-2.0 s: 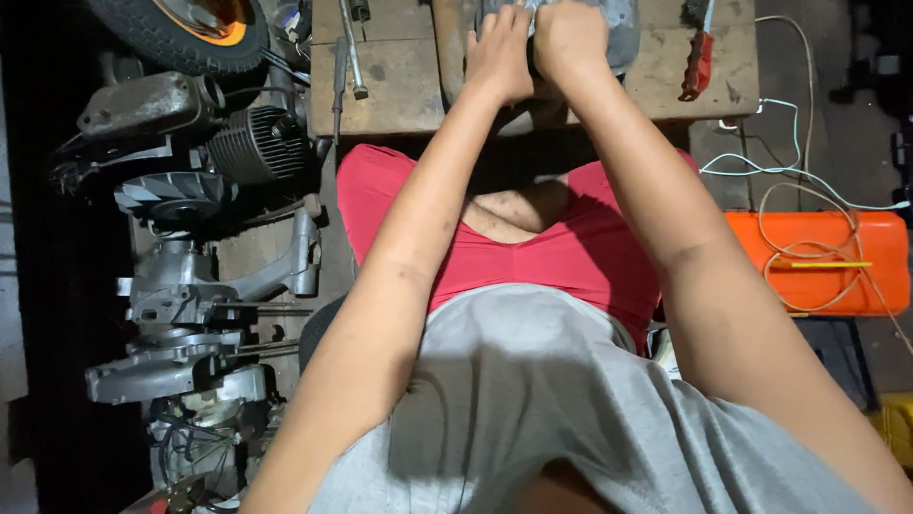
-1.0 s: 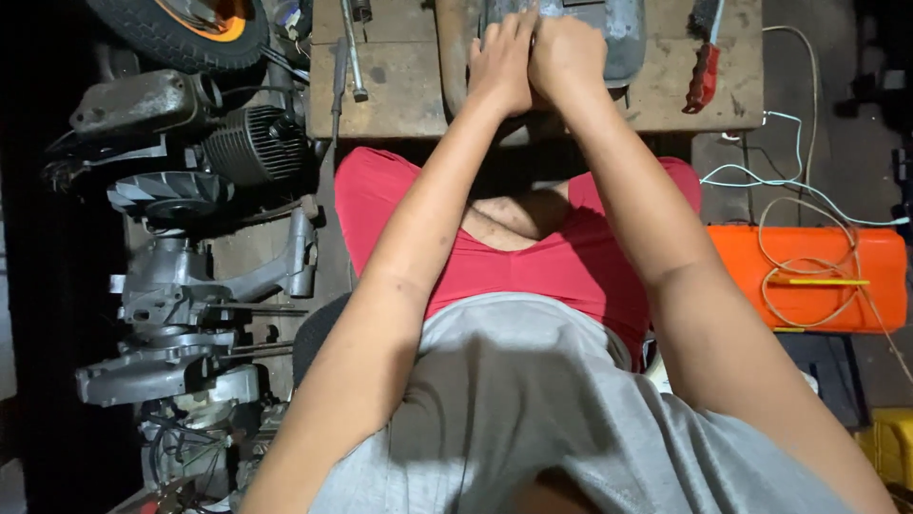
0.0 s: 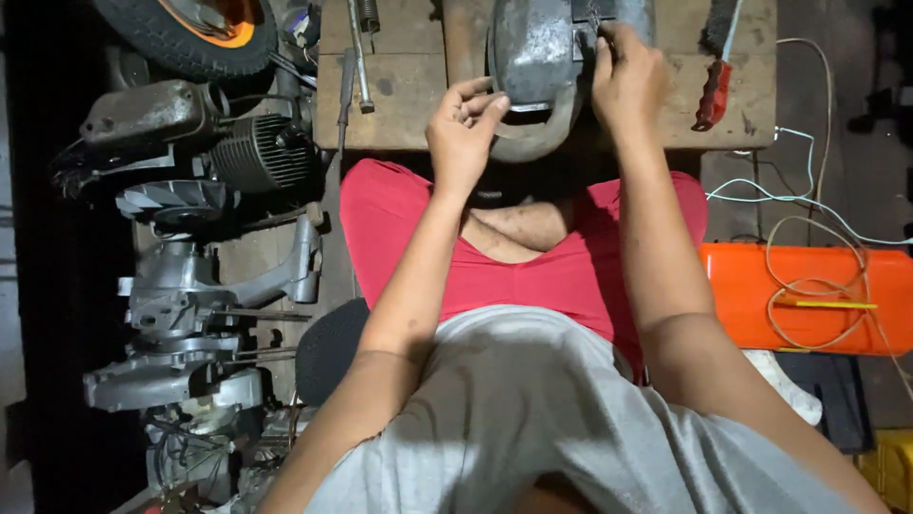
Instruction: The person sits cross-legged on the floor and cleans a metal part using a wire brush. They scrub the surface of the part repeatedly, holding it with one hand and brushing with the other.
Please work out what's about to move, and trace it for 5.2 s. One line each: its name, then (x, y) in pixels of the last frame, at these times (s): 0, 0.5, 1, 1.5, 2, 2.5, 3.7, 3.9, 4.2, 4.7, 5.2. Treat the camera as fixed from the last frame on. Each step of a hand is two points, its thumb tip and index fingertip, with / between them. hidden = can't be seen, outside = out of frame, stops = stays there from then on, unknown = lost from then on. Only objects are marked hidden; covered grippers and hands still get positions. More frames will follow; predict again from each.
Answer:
small dark metal pick tool: (595, 24) (609, 41) (607, 36) hidden hidden hidden hidden hidden hidden hidden (669, 38)
left hand: (497, 106)/(486, 83) (480, 102)/(474, 82) (521, 92)/(491, 30) (555, 48)/(535, 20) (566, 54)/(553, 26) (569, 59)/(558, 29) (591, 91)/(565, 28) (593, 90)/(571, 30) (589, 89)/(566, 28) (558, 106)/(516, 25) (490, 99)/(486, 69)
right hand: (606, 47)/(604, 29) (625, 56)/(624, 44) (616, 53)/(612, 26) (600, 42)/(585, 45) (593, 50)/(584, 45) (598, 56)/(593, 55) (622, 86)/(620, 74) (623, 86)/(621, 75) (621, 83)/(614, 72) (640, 30)/(638, 32) (662, 67)/(662, 49)

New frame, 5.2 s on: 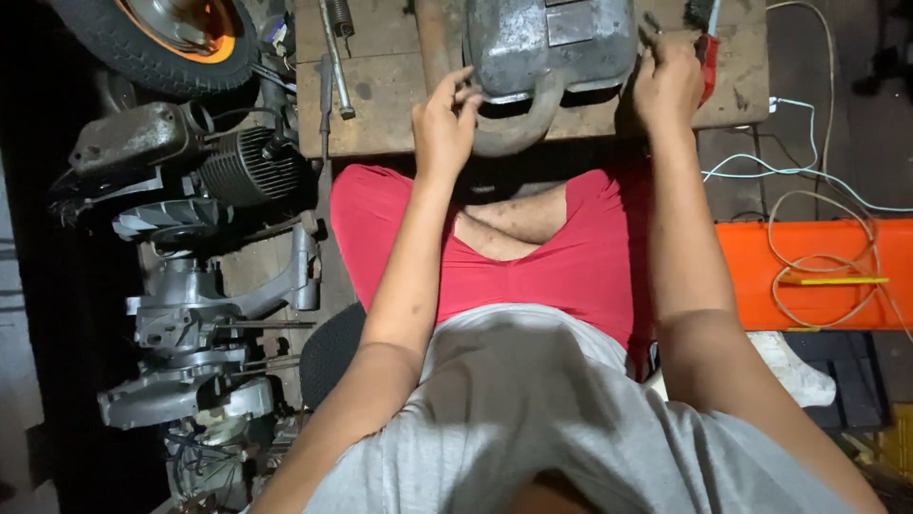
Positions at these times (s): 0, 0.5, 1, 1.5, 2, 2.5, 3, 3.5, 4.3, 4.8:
red-handled wire brush: (708, 43) (702, 29) (710, 27) (545, 23) (540, 11) (544, 1) outside (561, 2) (564, 0) (560, 21)
small dark metal pick tool: (652, 27) (650, 62) stops
left hand: (475, 101)/(469, 72) (477, 97)/(470, 71) (501, 123)/(481, 80) (521, 95)/(493, 46) (524, 89)/(505, 35) (528, 93)/(507, 37) stops
right hand: (650, 56)/(649, 37) (687, 65)/(716, 41) (695, 43)/(707, 28) (565, 62)/(564, 12) (569, 77)/(569, 18) (563, 77)/(571, 19) (564, 67)/(573, 18) (574, 75)/(580, 34) (565, 71)/(577, 26) (569, 88)/(582, 44)

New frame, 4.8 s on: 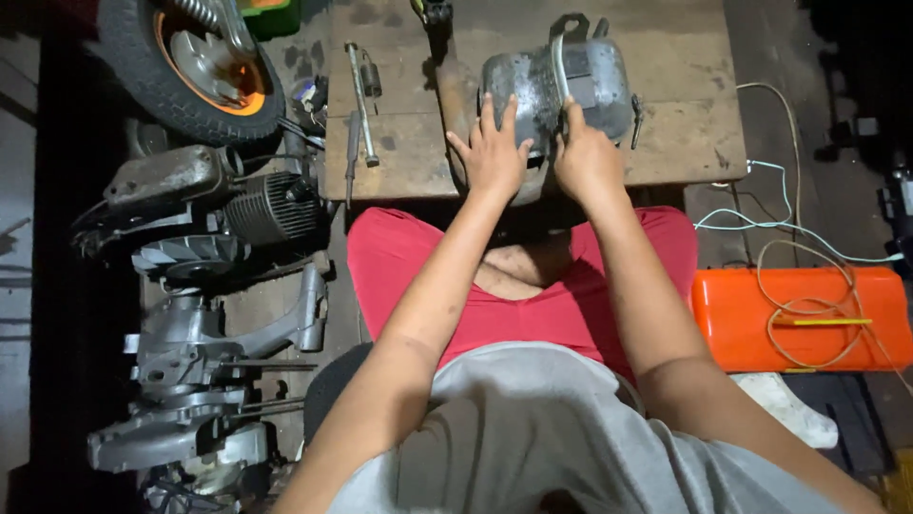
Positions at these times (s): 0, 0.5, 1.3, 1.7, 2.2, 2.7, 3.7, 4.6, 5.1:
red-handled wire brush: (559, 80) (561, 78) (561, 75) (561, 67) (552, 61) (553, 65) (566, 80) (564, 75) (555, 80)
right hand: (564, 136)/(574, 98) (559, 134)/(571, 97) (562, 129)/(573, 91) (560, 127)/(572, 87) (555, 112)/(564, 75) (558, 119)/(565, 82) (567, 122)/(578, 91) (563, 122)/(576, 86) (561, 127)/(573, 91)

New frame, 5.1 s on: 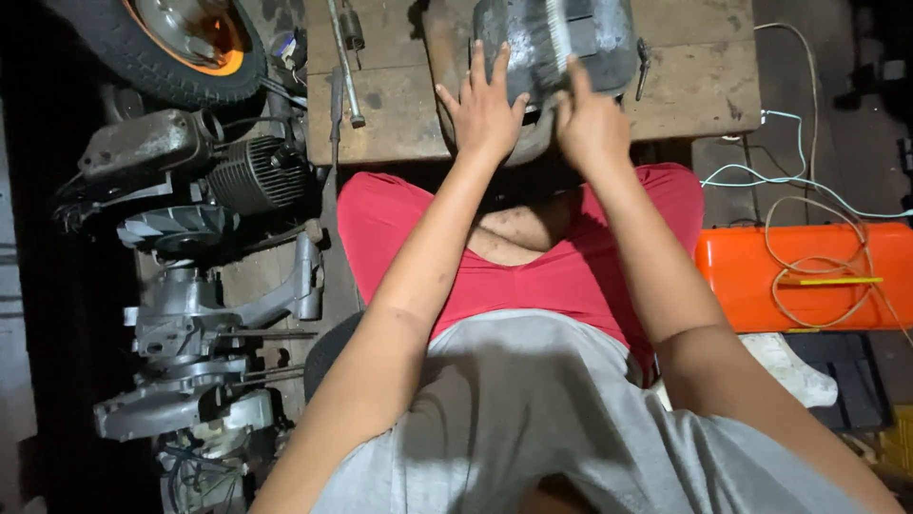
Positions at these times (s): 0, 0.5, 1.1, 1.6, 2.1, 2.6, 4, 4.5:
red-handled wire brush: (559, 43) (543, 32) (537, 21) (534, 16) (539, 20) (538, 21) (539, 21) (610, 39)
left hand: (522, 98)/(501, 43) (522, 98)/(500, 44) (517, 100)/(497, 45) (518, 101)/(498, 47) (486, 94)/(469, 62) (498, 96)/(491, 81) (521, 100)/(499, 59) (538, 100)/(508, 60)
right hand: (565, 95)/(578, 55) (549, 85)/(563, 42) (546, 72)/(548, 18) (541, 60)/(551, 18) (545, 63)/(556, 23) (546, 65)/(556, 27) (546, 64)/(557, 25) (626, 67)/(630, 42)

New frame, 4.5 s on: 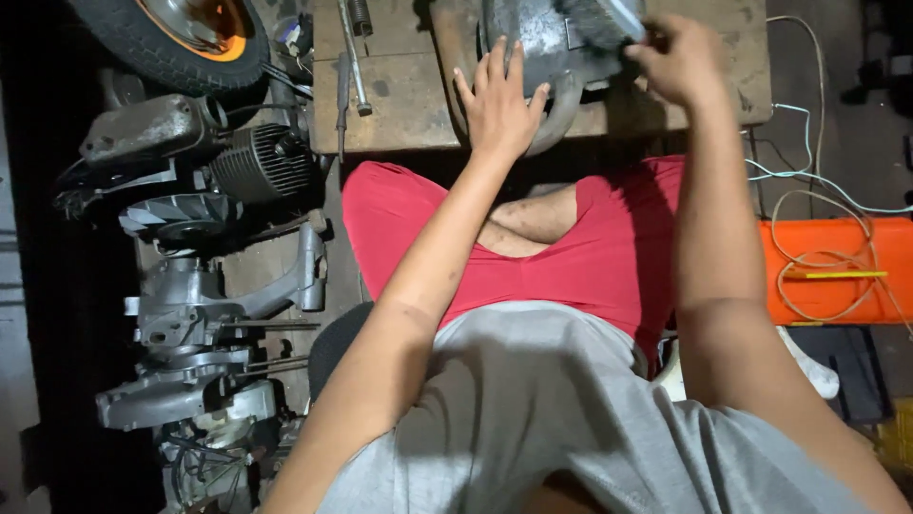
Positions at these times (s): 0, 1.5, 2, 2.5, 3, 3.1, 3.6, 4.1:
red-handled wire brush: (619, 21) (641, 25) (622, 17) (633, 25) (594, 28) (579, 29) (604, 32) (613, 33)
right hand: (635, 51)/(639, 25) (644, 63)/(654, 30) (631, 68)/(639, 31) (641, 64)/(651, 31) (613, 72)/(619, 40) (603, 74)/(607, 42) (624, 74)/(630, 41) (626, 76)/(634, 42)

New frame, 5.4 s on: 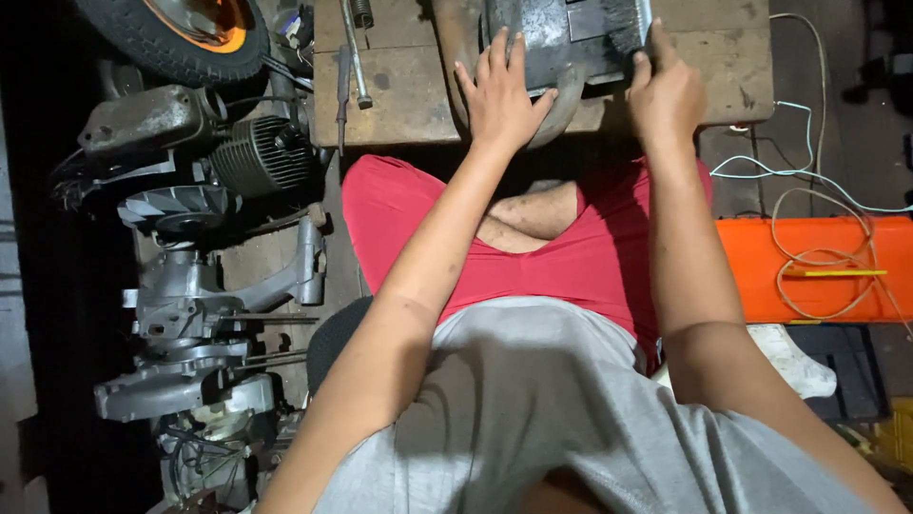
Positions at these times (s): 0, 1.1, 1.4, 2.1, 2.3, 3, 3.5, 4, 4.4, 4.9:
red-handled wire brush: (636, 26) (606, 23) (593, 29) (673, 21) (621, 23) (637, 27) (634, 25) (632, 31) (642, 29) (612, 25)
right hand: (642, 59)/(651, 25) (630, 64)/(634, 29) (617, 66)/(624, 30) (668, 51)/(683, 18) (644, 63)/(652, 29) (648, 64)/(656, 33) (643, 64)/(655, 24) (643, 61)/(650, 28) (651, 51)/(660, 19) (637, 57)/(643, 25)

